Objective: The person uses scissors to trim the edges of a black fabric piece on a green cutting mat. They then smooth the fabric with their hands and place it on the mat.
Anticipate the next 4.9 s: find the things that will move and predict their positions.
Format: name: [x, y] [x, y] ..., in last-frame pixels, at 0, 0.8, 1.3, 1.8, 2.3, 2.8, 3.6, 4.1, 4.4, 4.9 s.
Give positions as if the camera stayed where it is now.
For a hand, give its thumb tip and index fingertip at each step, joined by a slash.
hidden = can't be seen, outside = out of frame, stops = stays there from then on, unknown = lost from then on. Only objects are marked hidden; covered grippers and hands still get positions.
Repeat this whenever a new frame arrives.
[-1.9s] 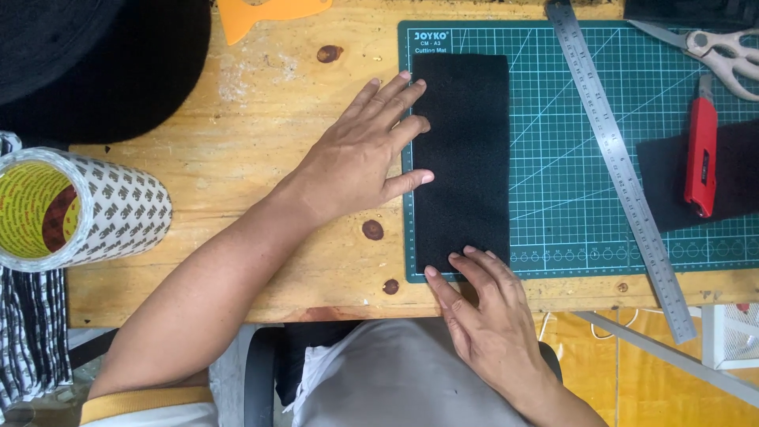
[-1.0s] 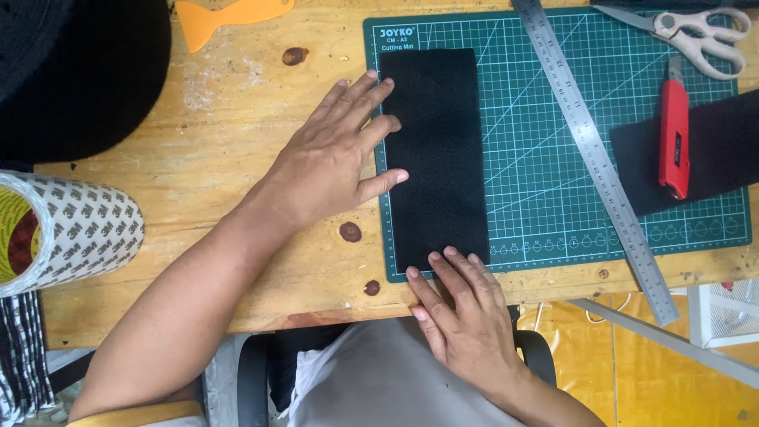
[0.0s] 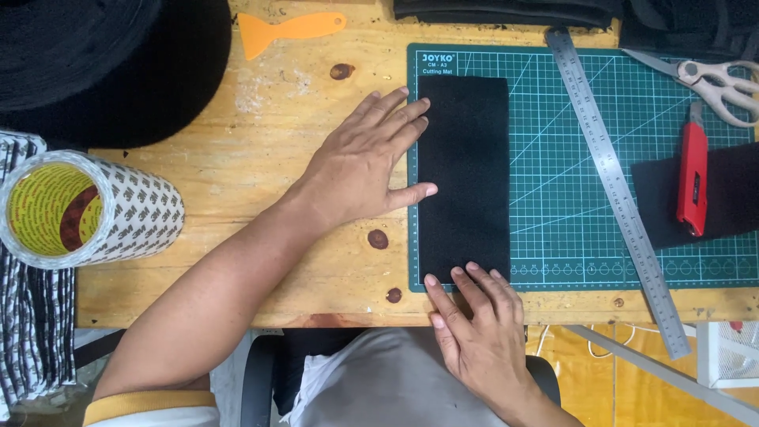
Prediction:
left hand: [435, 191]/[426, 120] [411, 160]/[409, 122] [415, 166]/[428, 124] [394, 104]/[385, 112] [428, 182]/[434, 136] [427, 182]/[432, 135] [429, 187]/[432, 134] [429, 187]/[429, 135] [431, 182]/[430, 120] [433, 181]/[431, 115]

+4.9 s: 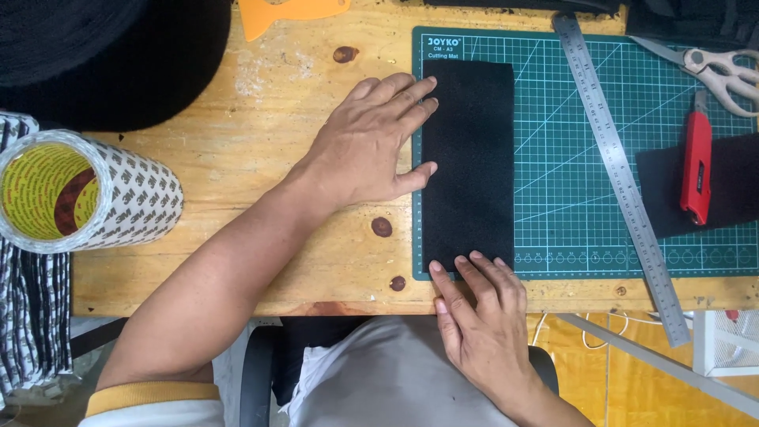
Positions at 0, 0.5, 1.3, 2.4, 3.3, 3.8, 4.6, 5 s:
left hand: [437, 168]/[435, 101] [439, 165]/[432, 96] [438, 167]/[429, 97] [427, 134]/[431, 96] [446, 162]/[437, 95] [451, 161]/[444, 96] [471, 172]/[479, 107] [490, 169]/[481, 99]
right hand: [439, 303]/[434, 267] [438, 303]/[433, 268] [437, 303]/[433, 268] [440, 303]/[434, 268] [439, 303]/[433, 268] [438, 303]/[434, 267] [427, 313]/[433, 268] [426, 312]/[433, 268]

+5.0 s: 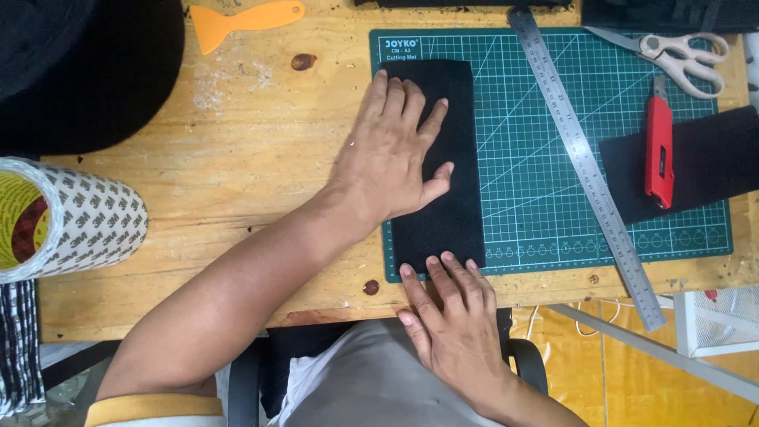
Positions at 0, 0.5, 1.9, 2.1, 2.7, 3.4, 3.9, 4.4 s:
left hand: [455, 168]/[442, 99] [455, 155]/[454, 84] [459, 147]/[457, 81] [460, 147]/[460, 81] [421, 124]/[445, 83] [423, 77]/[444, 49] [411, 60]/[432, 37] [414, 134]/[426, 89]

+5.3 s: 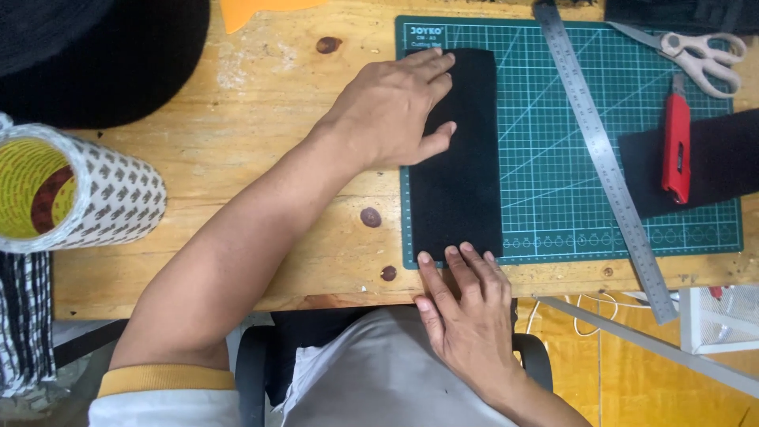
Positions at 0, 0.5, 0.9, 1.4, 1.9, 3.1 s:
left hand: [457, 128]/[447, 79] [471, 153]/[468, 82] [469, 152]/[465, 80] [478, 149]/[468, 85] [489, 141]/[486, 74] [491, 142]/[482, 74]

